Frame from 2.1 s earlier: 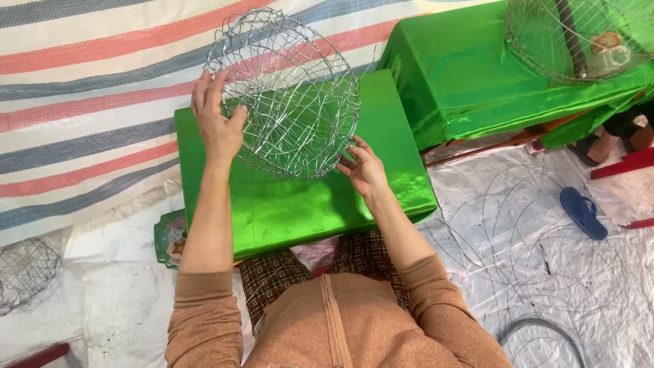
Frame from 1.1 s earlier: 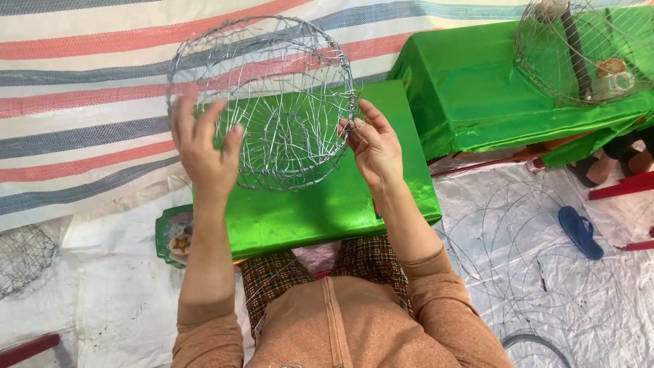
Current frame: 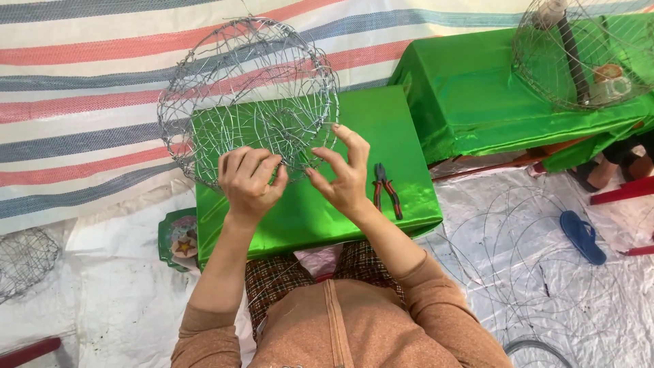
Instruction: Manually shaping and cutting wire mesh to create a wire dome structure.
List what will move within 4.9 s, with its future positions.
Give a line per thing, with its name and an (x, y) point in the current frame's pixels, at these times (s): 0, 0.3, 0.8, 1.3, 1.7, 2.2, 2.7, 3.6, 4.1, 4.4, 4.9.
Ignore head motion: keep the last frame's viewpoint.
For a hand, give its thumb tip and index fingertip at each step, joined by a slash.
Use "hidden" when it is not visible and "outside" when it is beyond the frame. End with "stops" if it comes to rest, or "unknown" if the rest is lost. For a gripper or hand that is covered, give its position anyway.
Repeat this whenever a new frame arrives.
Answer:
silver wire mesh dome: (248, 104) (250, 105) (255, 100) (259, 102) (259, 100) (259, 102) (253, 111) (216, 154) (230, 152) (234, 159) (234, 160)
left hand: (282, 161)/(278, 157) (287, 159)/(284, 156) (293, 156)/(297, 153) (298, 156)/(301, 154) (298, 153)/(302, 152) (299, 158)/(305, 150) (291, 161)/(296, 152) (246, 189)/(244, 185) (259, 192)/(260, 188) (260, 179)/(259, 171) (263, 186)/(274, 162)
right hand: (304, 167)/(313, 149) (300, 156)/(301, 141) (319, 146)/(322, 133) (320, 141)/(320, 125) (321, 142)/(333, 121) (307, 161)/(326, 134) (336, 117)/(325, 115) (328, 202)/(331, 186) (263, 213)/(272, 194) (262, 214)/(276, 204) (266, 215)/(279, 205)

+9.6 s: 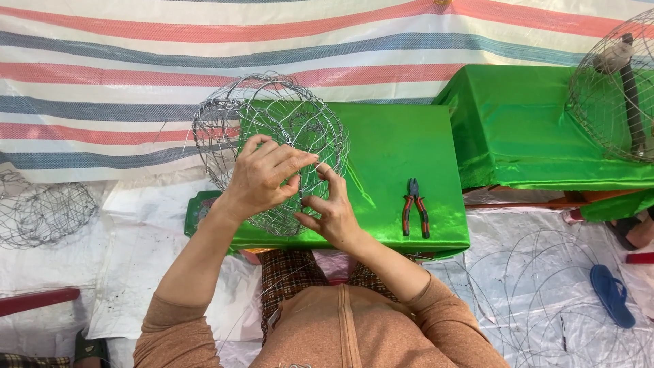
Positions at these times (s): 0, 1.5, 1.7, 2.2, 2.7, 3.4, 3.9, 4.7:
silver wire mesh dome: (270, 151) (275, 154) (274, 153) (279, 148) (284, 146) (289, 144) (293, 148) (298, 152)
left hand: (294, 173)/(313, 156) (305, 176)/(315, 149) (304, 177)/(305, 148) (303, 188)/(304, 185) (324, 189)/(313, 182) (307, 192)/(311, 167) (315, 198)/(323, 173) (327, 205)/(333, 188)
right hand: (292, 212)/(303, 204) (311, 187)/(318, 169) (309, 175)/(313, 151) (310, 167)/(315, 147) (318, 158)/(322, 141) (318, 159)/(325, 140) (320, 181)/(341, 152) (356, 196)/(364, 191)

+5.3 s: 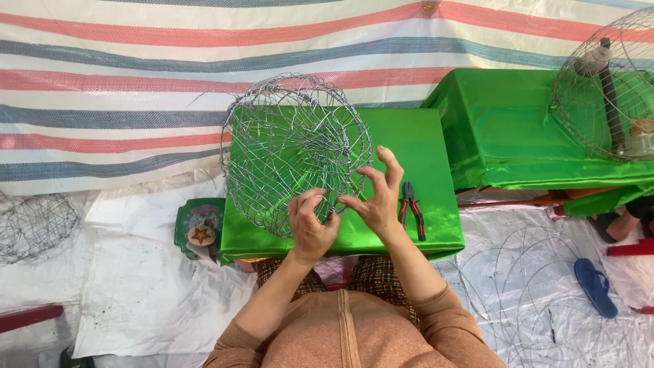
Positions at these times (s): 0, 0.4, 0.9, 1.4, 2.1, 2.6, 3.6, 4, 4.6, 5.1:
silver wire mesh dome: (296, 154) (298, 151) (292, 143) (291, 146) (290, 148) (293, 150) (300, 155) (309, 153) (317, 149) (317, 149)
red and black pliers: (410, 208) (410, 208) (410, 208) (410, 208) (410, 208) (410, 208) (410, 208) (410, 208) (410, 196) (434, 211)
left hand: (331, 208)/(322, 195) (329, 205)/(324, 192) (318, 191)/(304, 176) (316, 195)/(293, 179) (322, 199)/(295, 189) (326, 206)/(295, 193) (337, 212)/(318, 201) (349, 215)/(343, 204) (357, 212)/(358, 209) (357, 214)/(356, 205)
right hand: (335, 197)/(358, 167) (336, 189)/(359, 165) (465, 332)/(457, 314) (436, 346)/(436, 336) (322, 193)/(330, 190) (334, 194)/(331, 188) (341, 201)/(347, 181) (399, 199)/(406, 190) (396, 217)/(408, 214) (437, 228)/(424, 221)

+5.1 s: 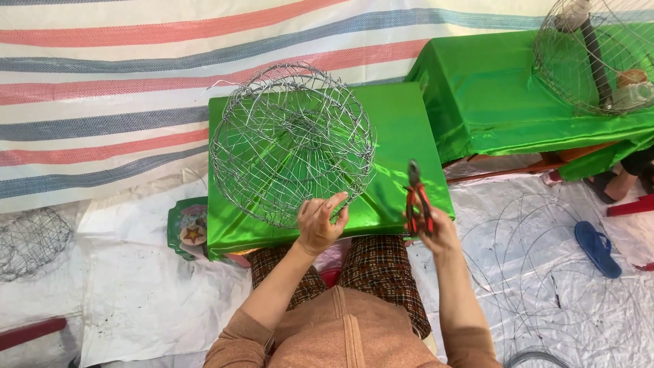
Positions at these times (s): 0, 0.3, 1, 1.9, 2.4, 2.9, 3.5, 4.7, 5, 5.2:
silver wire mesh dome: (292, 144) (293, 147) (289, 147) (290, 147) (292, 145) (289, 144) (274, 136) stops
red and black pliers: (417, 196) (397, 229) (370, 228) (377, 218) (369, 227) (387, 215) (394, 180) (402, 185) stops
left hand: (342, 205)/(338, 198) (342, 207)/(342, 204) (339, 206)/(337, 202) (339, 210)/(338, 211) (341, 210)/(339, 211) (341, 210)/(334, 211) (321, 199)/(301, 194) (302, 194)/(282, 171) (294, 192)/(277, 166) (275, 193)/(269, 177)
right hand: (426, 210)/(413, 203) (390, 252)/(388, 243) (369, 262)/(369, 246) (371, 237)/(376, 230) (366, 258)/(365, 243) (381, 239)/(385, 229) (390, 195)/(399, 188) (325, 183)/(325, 182) stops

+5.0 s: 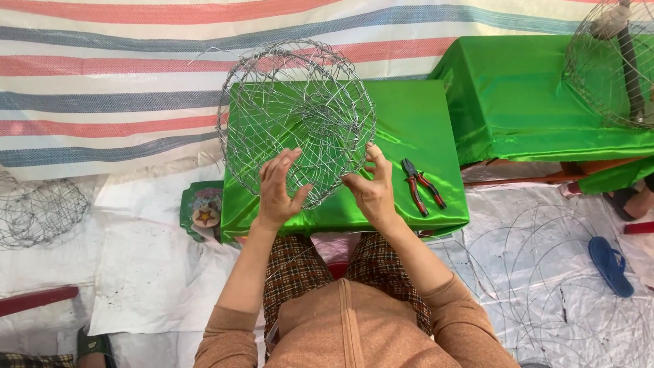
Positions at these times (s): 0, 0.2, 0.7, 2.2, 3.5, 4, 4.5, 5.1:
silver wire mesh dome: (296, 124) (296, 124) (298, 129) (324, 131) (325, 127) stops
left hand: (310, 183)/(294, 156) (290, 182)/(285, 166) (305, 182)/(299, 176) (350, 199)/(339, 192) (341, 193)/(345, 194) (354, 195)/(348, 196) (346, 195)/(346, 194) (345, 195)/(347, 194)
right hand: (341, 176)/(343, 175) (344, 176)/(344, 175) (342, 188)/(346, 183) (369, 185)/(371, 187) (362, 191)/(366, 192) stops

